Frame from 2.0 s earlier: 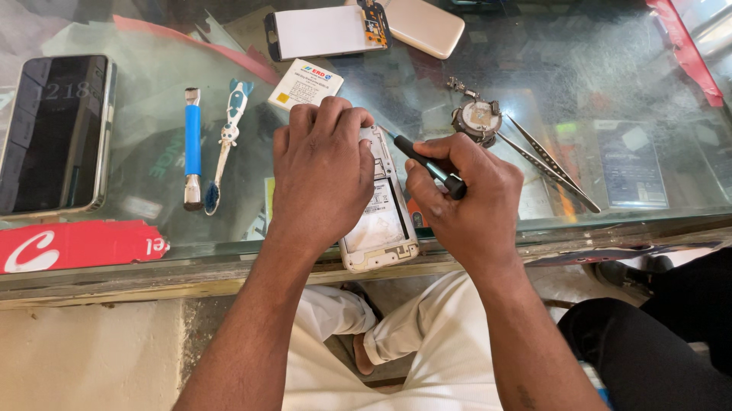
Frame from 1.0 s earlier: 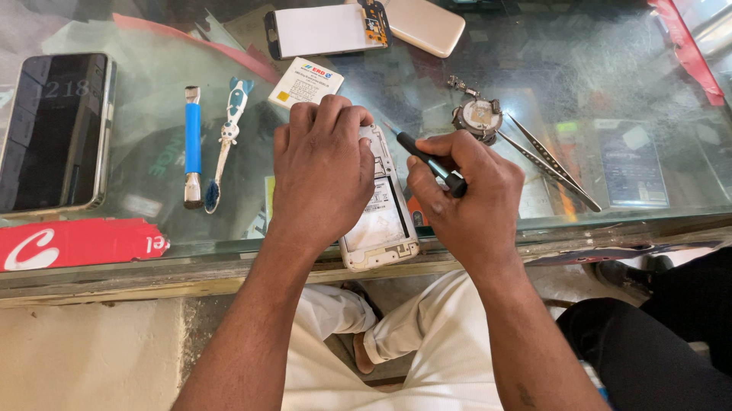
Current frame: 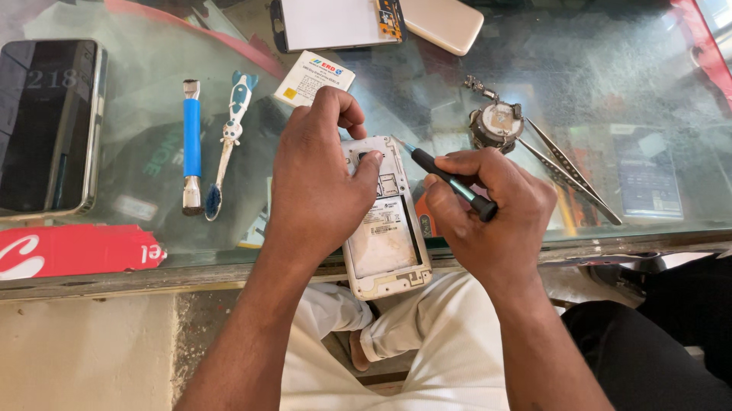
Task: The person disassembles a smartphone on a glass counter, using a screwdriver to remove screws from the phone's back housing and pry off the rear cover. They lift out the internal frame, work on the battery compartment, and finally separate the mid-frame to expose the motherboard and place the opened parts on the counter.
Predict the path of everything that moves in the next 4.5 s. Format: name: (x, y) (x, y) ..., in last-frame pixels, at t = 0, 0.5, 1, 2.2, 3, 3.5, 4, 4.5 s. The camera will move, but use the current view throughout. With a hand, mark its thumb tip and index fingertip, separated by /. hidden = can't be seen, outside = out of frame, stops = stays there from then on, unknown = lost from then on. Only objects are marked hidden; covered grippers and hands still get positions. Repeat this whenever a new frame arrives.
black and teal screwdriver: (448, 180) (451, 191) (450, 180) (444, 187) (441, 184) (437, 185) (435, 189) (431, 189)
left hand: (375, 156)/(354, 121) (376, 161)/(356, 132) (379, 157)/(359, 140) (378, 157)/(379, 123) (374, 158)/(380, 132) stops

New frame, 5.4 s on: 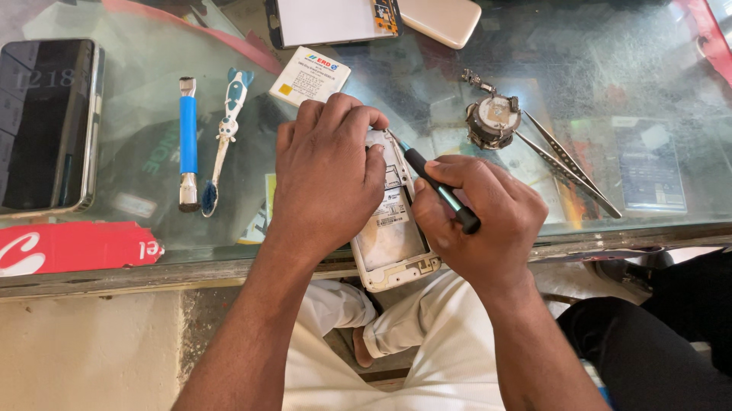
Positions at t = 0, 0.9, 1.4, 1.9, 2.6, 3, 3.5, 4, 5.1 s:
black and teal screwdriver: (435, 183) (437, 180) (438, 178) (441, 178) (520, 192) (553, 199) (557, 201) (559, 192) (554, 193)
right hand: (429, 179)/(439, 169) (431, 175)/(442, 166) (430, 173)/(440, 165) (430, 171)/(444, 163) (511, 182)/(527, 179) (545, 194)/(561, 195) (553, 193)/(561, 199) (553, 183)/(557, 188) (547, 187)/(554, 188)

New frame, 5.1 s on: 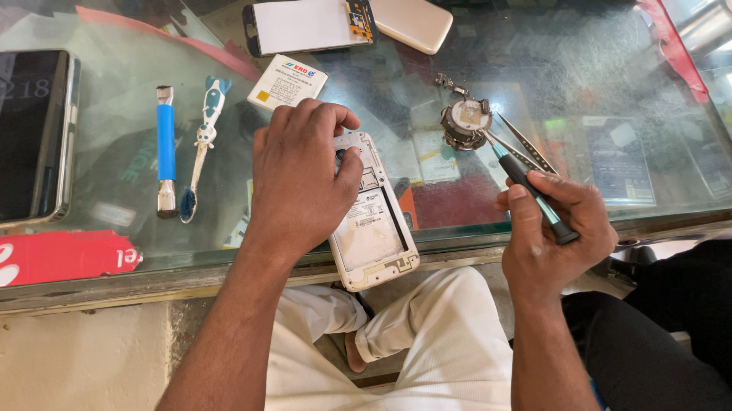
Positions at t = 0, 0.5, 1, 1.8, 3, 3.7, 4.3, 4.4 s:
white smartphone with open back: (365, 211) (365, 212) (365, 211) (364, 210) (346, 213) (357, 206) stops
left hand: (351, 155)/(349, 129) (348, 154)/(349, 128) (349, 153)/(349, 128) (349, 153)/(349, 129) (333, 157)/(330, 130) (439, 169)/(451, 123) (463, 134)/(465, 138) (466, 133)/(468, 132)
right hand: (525, 186)/(531, 186) (520, 186)/(529, 183) (518, 184)/(526, 180) (522, 185)/(524, 184) (505, 189)/(501, 186) (510, 188)/(510, 182) (509, 187)/(504, 183) (511, 187)/(504, 183)

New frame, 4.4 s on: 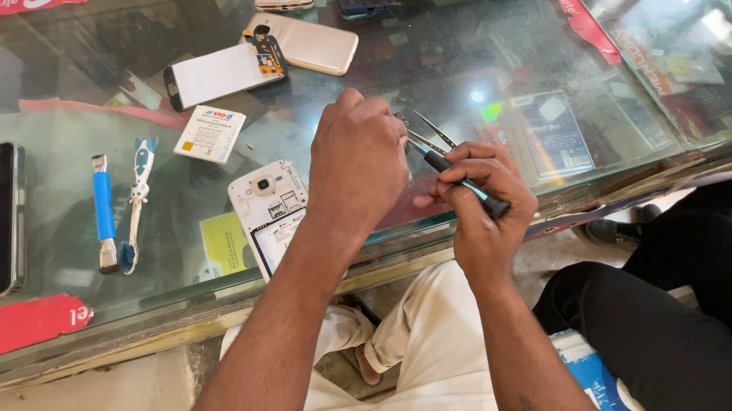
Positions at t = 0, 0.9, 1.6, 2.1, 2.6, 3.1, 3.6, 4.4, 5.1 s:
black and teal screwdriver: (460, 179) (463, 179) (458, 181) (460, 182) (467, 181) (439, 198) (445, 194) (445, 191) (448, 189)
left hand: (401, 136)/(405, 135) (385, 126)/(396, 122) (386, 145)/(402, 138) (389, 144)/(392, 142) (384, 148)/(397, 140) (297, 168)/(299, 142) (214, 210)/(211, 203) (226, 213)/(219, 203) unknown
right hand: (453, 179)/(444, 176) (457, 182)/(448, 174) (448, 181)/(442, 176) (452, 181)/(445, 175) (459, 185)/(454, 176) (429, 196)/(435, 175) (432, 191)/(437, 173) stops

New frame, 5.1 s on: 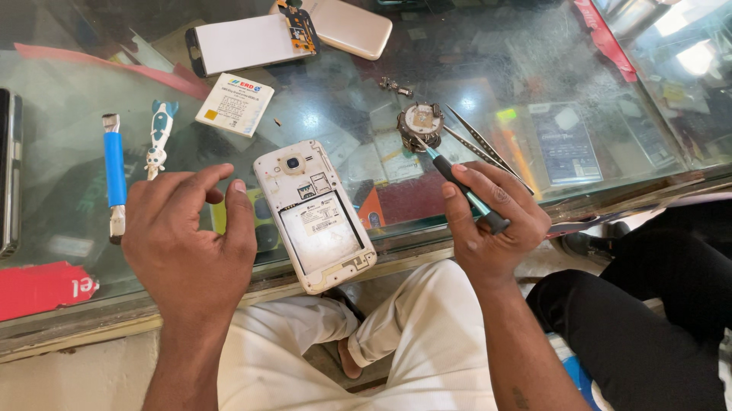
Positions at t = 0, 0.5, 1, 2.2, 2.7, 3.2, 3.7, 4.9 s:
black and teal screwdriver: (463, 187) (474, 186) (462, 188) (466, 189) (464, 193) (461, 196) (463, 198) (469, 213)
right hand: (451, 184)/(462, 167) (462, 180)/(471, 164) (449, 186)/(459, 167) (452, 184)/(464, 168) (451, 191)/(460, 174) (450, 198)/(455, 180) (456, 202)/(454, 184) (456, 215)/(464, 195)

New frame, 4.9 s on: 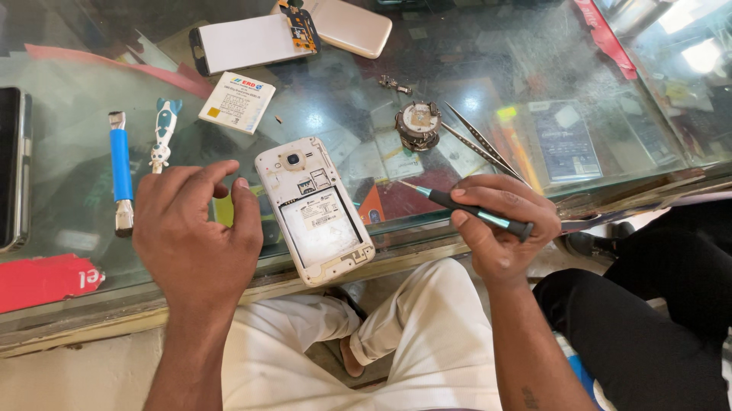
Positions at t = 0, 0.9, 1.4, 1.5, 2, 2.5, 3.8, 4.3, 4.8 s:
black and teal screwdriver: (469, 210) (494, 359) (494, 316) (507, 311) (419, 211) (403, 218) (411, 179) (391, 187) (434, 175)
white smartphone with open back: (315, 211) (315, 211) (315, 211) (315, 211) (317, 201) (313, 202) (326, 196) (321, 177) (300, 171)
left hand: (237, 187)/(235, 176) (391, 374)/(388, 367) (340, 302)/(320, 265) (337, 276)/(323, 230) (330, 270)/(327, 241) (277, 187)/(276, 139) (337, 194)/(303, 101) (323, 172)/(287, 108) (280, 152)/(260, 101)
right hand: (456, 212)/(464, 192) (498, 369)/(485, 350) (512, 320)/(486, 313) (517, 299)/(488, 317) (364, 238)/(409, 225) (377, 217)/(401, 200) (362, 210)/(402, 195) (358, 190)/(385, 189) (377, 205)/(417, 180)

